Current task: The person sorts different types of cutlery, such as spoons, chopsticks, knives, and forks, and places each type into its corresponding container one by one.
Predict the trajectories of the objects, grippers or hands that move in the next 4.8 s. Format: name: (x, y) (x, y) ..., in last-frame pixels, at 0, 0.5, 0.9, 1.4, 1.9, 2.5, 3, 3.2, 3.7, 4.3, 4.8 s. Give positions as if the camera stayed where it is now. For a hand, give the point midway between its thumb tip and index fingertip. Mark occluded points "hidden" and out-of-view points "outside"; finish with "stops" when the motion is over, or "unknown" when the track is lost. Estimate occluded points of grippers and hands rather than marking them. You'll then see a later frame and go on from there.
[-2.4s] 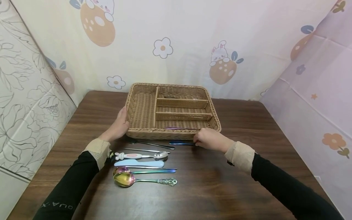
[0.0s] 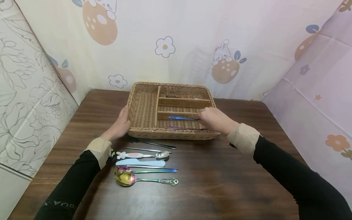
blue metal fork: (194, 119) (192, 115) (190, 117) (188, 120) (187, 122) (186, 124) stops
right hand: (205, 122) (202, 119) (199, 121) (194, 123) (194, 124) (195, 126) (193, 126) (192, 127) (193, 121) (175, 144) (165, 164)

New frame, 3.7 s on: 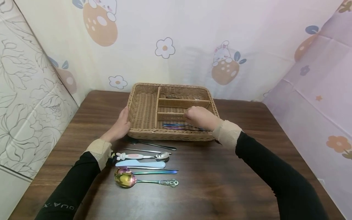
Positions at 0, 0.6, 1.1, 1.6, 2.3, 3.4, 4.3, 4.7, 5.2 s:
gold iridescent spoon with ornate handle: (147, 181) (147, 181) (147, 181) (147, 181) (146, 181) (147, 182) (149, 178) (150, 178) (153, 176)
right hand: (193, 122) (175, 144) (165, 165) (162, 183) (162, 183) (164, 184) (167, 180) (165, 177) (167, 175)

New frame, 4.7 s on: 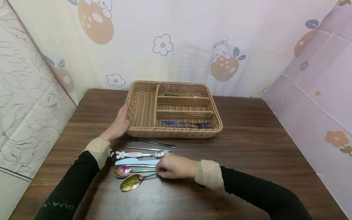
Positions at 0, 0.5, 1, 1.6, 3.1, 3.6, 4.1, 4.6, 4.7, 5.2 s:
gold iridescent spoon with ornate handle: (150, 176) (153, 174) (161, 158) (176, 131) (185, 95) (187, 91) (187, 91) (185, 94) stops
right hand: (165, 176) (167, 173) (175, 159) (188, 133) (198, 96) (198, 94) (197, 94) stops

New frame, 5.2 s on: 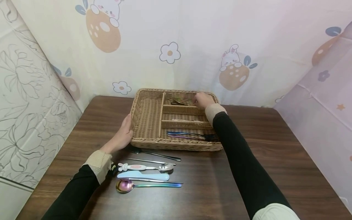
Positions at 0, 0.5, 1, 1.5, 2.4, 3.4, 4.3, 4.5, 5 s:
gold iridescent spoon with ornate handle: (190, 103) (189, 103) (187, 105) (184, 109) stops
right hand: (202, 103) (199, 104) (200, 104) (201, 101) (187, 112) (170, 168) (166, 191) (164, 192) (163, 188)

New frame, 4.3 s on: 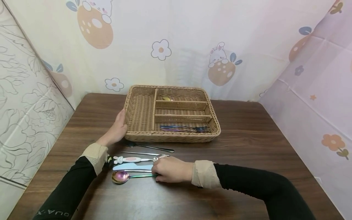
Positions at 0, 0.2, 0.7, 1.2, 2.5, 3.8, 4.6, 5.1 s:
purple iridescent spoon with plain handle: (144, 176) (144, 176) (144, 177) (143, 178) (160, 148) (185, 98) (183, 86) (179, 89)
right hand: (161, 180) (159, 180) (158, 177) (159, 177) (179, 150) (200, 101) (196, 89) (191, 91)

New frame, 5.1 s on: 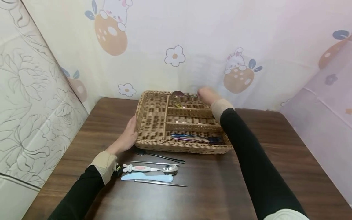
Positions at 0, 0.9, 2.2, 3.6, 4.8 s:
purple iridescent spoon with plain handle: (192, 96) (190, 104) (191, 111) stops
right hand: (205, 97) (203, 103) (194, 115) (182, 186) (178, 188)

